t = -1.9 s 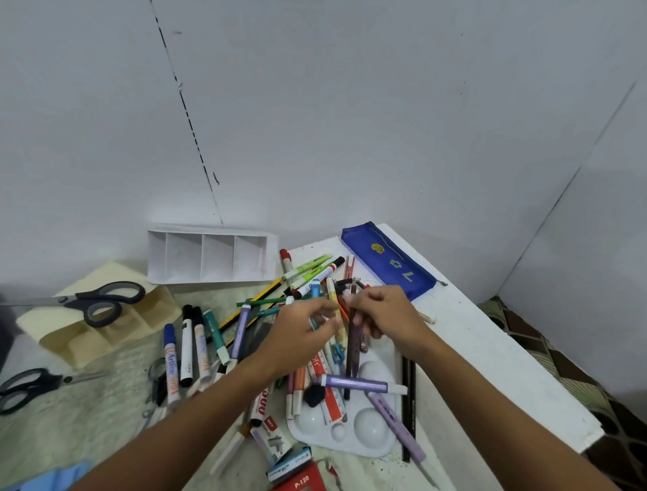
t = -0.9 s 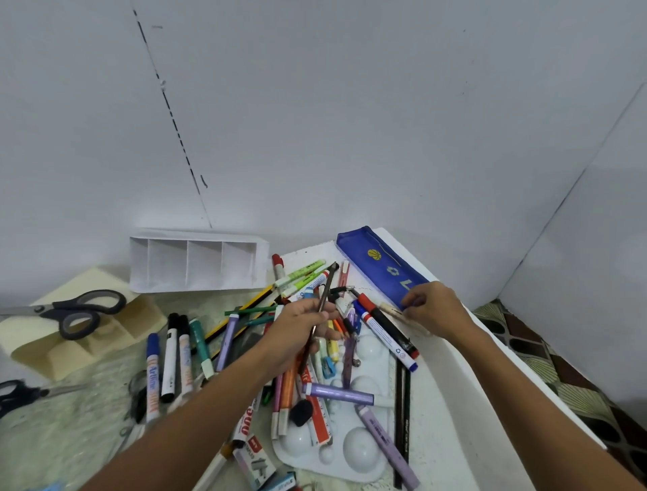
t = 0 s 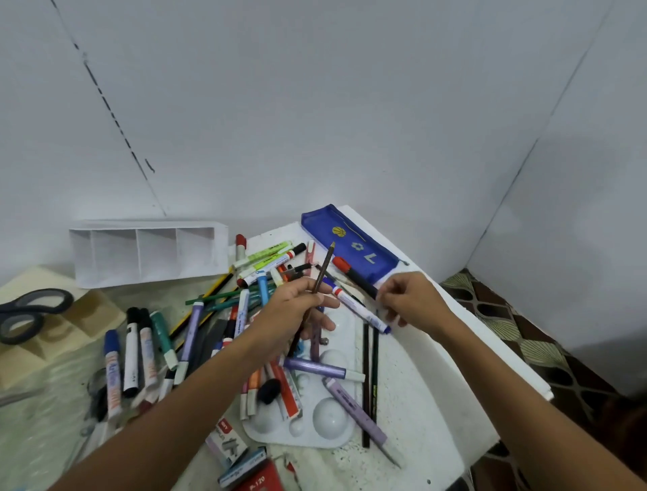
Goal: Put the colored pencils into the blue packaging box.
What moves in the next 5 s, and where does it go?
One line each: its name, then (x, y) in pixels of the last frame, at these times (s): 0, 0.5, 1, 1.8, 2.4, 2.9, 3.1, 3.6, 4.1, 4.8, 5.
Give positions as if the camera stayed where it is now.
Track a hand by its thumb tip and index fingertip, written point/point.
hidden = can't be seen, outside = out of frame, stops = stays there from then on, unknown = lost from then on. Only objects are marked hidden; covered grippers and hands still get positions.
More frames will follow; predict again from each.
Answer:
brown colored pencil: (312, 300) (320, 311) (320, 312) (334, 312) (328, 311) (328, 312) (326, 312) (328, 311) (327, 308) (317, 305) (313, 306)
dark green colored pencil: (375, 373) (375, 373) (376, 371) (383, 357) (379, 363) (385, 358) (385, 359) (385, 362) (374, 323) (323, 300) (320, 301)
dark brown colored pencil: (366, 383) (366, 383) (366, 383) (379, 368) (380, 380) (380, 380) (380, 380) (380, 380) (380, 380) (371, 379) (376, 375)
lilac highlighter: (361, 417) (361, 417) (361, 417) (376, 397) (376, 401) (389, 398) (391, 400) (380, 412) (391, 393) (395, 391) (400, 392)
black marker with red cap: (357, 277) (366, 292) stops
white marker with blue cap: (359, 308) (356, 332) stops
left hand: (320, 296)/(330, 294) (327, 307)/(338, 305) (326, 308)/(337, 303) (340, 308)/(352, 304) (333, 308)/(347, 304) (332, 308)/(347, 304) (330, 308)/(344, 304) (333, 307)/(347, 304) (332, 301)/(347, 298) (327, 295)/(338, 295) (323, 298)/(336, 296)
right hand: (387, 300)/(381, 304) (394, 336)/(389, 334) (364, 347)/(381, 361) (377, 333)/(389, 350) (374, 342)/(383, 353) (376, 331)/(390, 343) (378, 335)/(393, 344) (376, 329)/(385, 330) (372, 298)/(367, 306) (358, 327)/(372, 333) (366, 325)/(380, 334)

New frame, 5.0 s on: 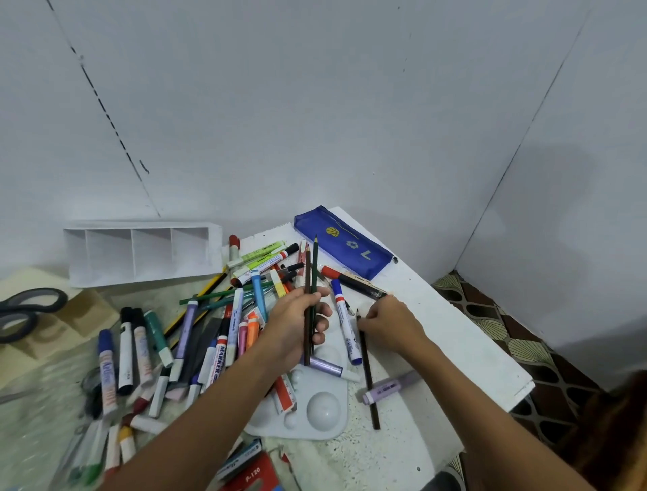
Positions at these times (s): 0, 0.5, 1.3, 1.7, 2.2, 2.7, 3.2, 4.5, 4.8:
brown colored pencil: (307, 304) (303, 304) (255, 295) (247, 301) (245, 303) (242, 299) (244, 290) outside outside
dark green colored pencil: (313, 299) (309, 300) (248, 290) (240, 298) (238, 299) (235, 298) (239, 286) hidden hidden
dark brown colored pencil: (368, 370) (371, 351) (238, 299) (230, 306) (228, 308) (225, 306) (228, 295) hidden hidden
orange colored pencil: hidden hidden (293, 297) (293, 297) (287, 295) (299, 272) (279, 308) outside outside
left hand: (317, 296)/(329, 294) (314, 294)/(327, 294) (263, 288)/(267, 289) (252, 297)/(261, 297) (250, 297)/(259, 297) (247, 295)/(257, 294) (247, 286)/(263, 290) outside outside
right hand: (358, 322)/(372, 331) (359, 306)/(366, 317) (327, 287)/(322, 294) (298, 307)/(310, 307) (289, 313)/(297, 300) (302, 271)/(303, 267) (285, 245)/(281, 254) outside outside

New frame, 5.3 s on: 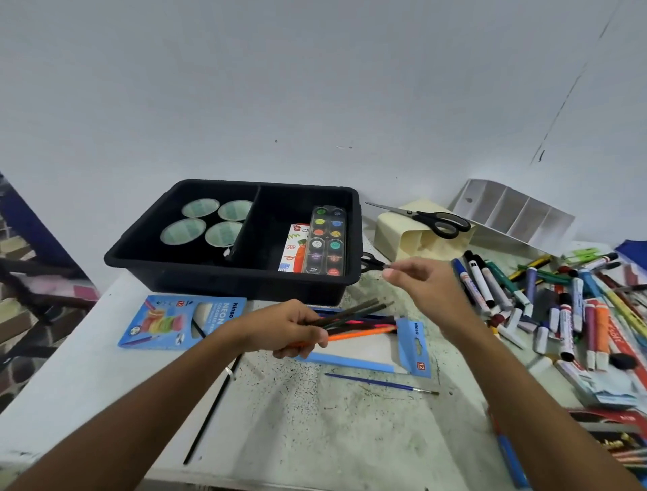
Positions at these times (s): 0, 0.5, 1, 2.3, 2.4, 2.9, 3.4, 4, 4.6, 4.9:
brown colored pencil: (341, 317) (352, 339) (366, 323) (349, 333) (350, 335) (355, 344) (355, 344) (355, 344) (354, 336) (348, 336)
dark green colored pencil: hidden (353, 346) (363, 330) (349, 339) (350, 341) (355, 351) (355, 351) (353, 352) (354, 342) (348, 341)
dark brown colored pencil: hidden (356, 356) (365, 339) (348, 344) (349, 345) (356, 359) (356, 359) (354, 361) (355, 348) (349, 347)
orange colored pencil: (349, 335) (355, 364) (362, 341) (350, 349) (351, 349) (359, 366) (359, 366) (355, 368) (354, 354) (349, 353)
left hand: (327, 333)/(323, 345) (335, 344)/(331, 350) (309, 339)/(296, 324) (307, 344)/(298, 328) (320, 354)/(318, 328) (330, 373)/(319, 341) (368, 387)/(359, 329) (338, 354)/(343, 311) (339, 342)/(346, 309) (335, 351)/(344, 313)
right hand: (382, 272)/(384, 267) (353, 365)/(351, 374) (364, 346)/(356, 356) (335, 343)/(345, 354) (336, 342)/(348, 351) (382, 310)/(373, 317) (410, 326)/(410, 324) (380, 365)/(371, 325) (371, 350)/(366, 312) (366, 350)/(368, 314)

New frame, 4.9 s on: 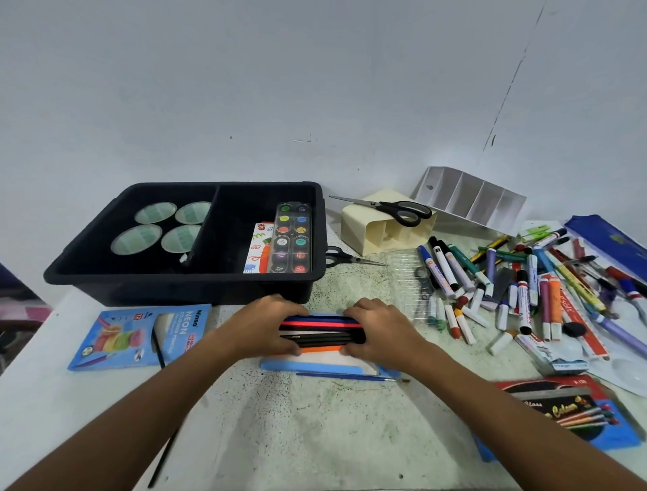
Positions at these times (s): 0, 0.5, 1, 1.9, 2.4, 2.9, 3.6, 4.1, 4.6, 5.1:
green colored pencil: hidden hidden hidden (524, 246) (524, 246) (545, 239) (576, 228) (578, 245) (575, 262) (561, 251)
left hand: (305, 349)/(313, 310) (301, 338)/(307, 311) (321, 362)/(313, 319) (514, 285)/(512, 254) (499, 271)/(490, 269) (495, 239)/(493, 238) (535, 255)/(539, 246) (569, 262)/(582, 260) (574, 271)/(583, 275) (562, 266)/(568, 268)
right hand: (337, 344)/(337, 308) (337, 339)/(338, 306) (324, 363)/(326, 311) (527, 291)/(517, 270) (519, 245)/(504, 243) (506, 246)/(496, 244) (587, 215)/(592, 211) (637, 273)/(633, 275) (615, 274)/(608, 271) (580, 269)/(583, 271)

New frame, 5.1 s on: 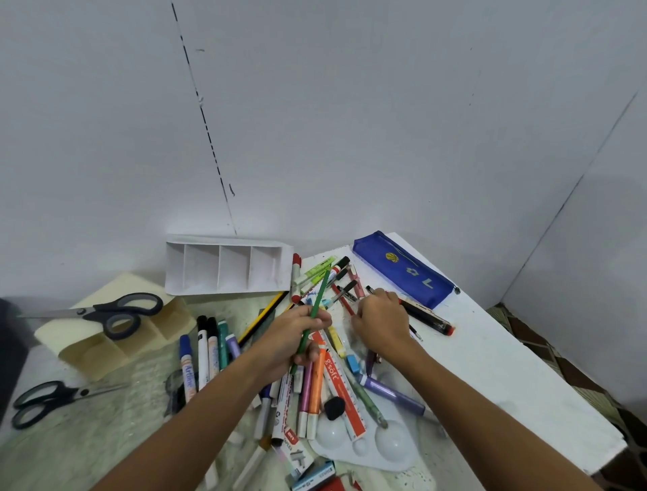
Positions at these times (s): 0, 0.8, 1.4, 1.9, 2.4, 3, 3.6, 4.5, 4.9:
green colored pencil: (314, 309) (345, 302) (260, 331) (228, 329) (236, 321) (268, 314) (268, 319) (167, 347) (170, 341)
red colored pencil: (345, 304) (359, 310) (264, 334) (234, 333) (240, 327) (273, 318) (272, 324) (174, 348) (176, 345)
metallic purple marker: (396, 397) (396, 397) (396, 406) (396, 415) (396, 424) (396, 424) (396, 424) hidden hidden
orange marker: (316, 390) (316, 390) (312, 410) (321, 388) (321, 389) (315, 390) (320, 387) hidden hidden
left hand: (321, 325)/(328, 324) (349, 299)/(364, 306) (290, 383)/(253, 336) (256, 372)/(214, 332) (260, 359)/(225, 333) (293, 358)/(261, 325) (291, 368)/(258, 330) (194, 385)/(162, 360) (198, 377)/(165, 357)
right hand: (353, 309)/(361, 307) (372, 264)/(377, 266) (290, 371)/(293, 325) (313, 333)/(307, 309) (324, 343)/(326, 345) (326, 350)/(305, 339) (333, 348)/(327, 353) (271, 375)/(268, 372) (247, 368)/(237, 346)

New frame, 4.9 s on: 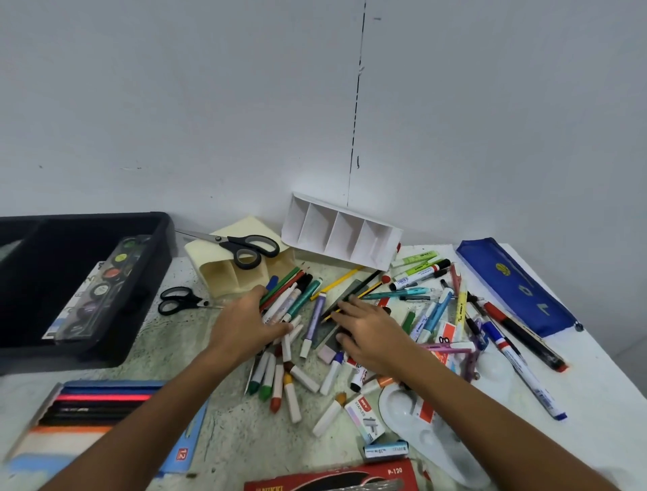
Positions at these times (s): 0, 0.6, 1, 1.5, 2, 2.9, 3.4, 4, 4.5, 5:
green colored pencil: (280, 284) (309, 317) (277, 293) (305, 306) (286, 312) (267, 317) (284, 321) (302, 328) (292, 292) (191, 336)
red colored pencil: (283, 290) (309, 323) (283, 287) (312, 296) (290, 302) (273, 312) (290, 312) (310, 322) (300, 294) (199, 341)
black colored pencil: (356, 291) (351, 301) (328, 321) (322, 321) (291, 336) (275, 337) (291, 344) (306, 371) (291, 319) (184, 370)
yellow colored pencil: (336, 282) (336, 282) (336, 282) (336, 282) (335, 283) (337, 295) (305, 328) (316, 344) (306, 316) (222, 343)
left hand: (294, 323)/(271, 297) (310, 339)/(312, 298) (286, 300)/(293, 308) (330, 301)/(339, 309) (299, 308)/(312, 310) (282, 312)/(294, 315) (307, 305)/(315, 319) (322, 326)/(329, 333) (230, 332)/(272, 335) (149, 394)/(188, 384)
right hand: (337, 330)/(329, 307) (351, 296)/(339, 294) (331, 312)/(322, 313) (324, 352)/(319, 353) (334, 295)/(324, 284) (329, 295)/(325, 294) (303, 351)/(291, 349) (310, 304)/(303, 319) (299, 270)/(286, 273) (187, 325)/(175, 323)

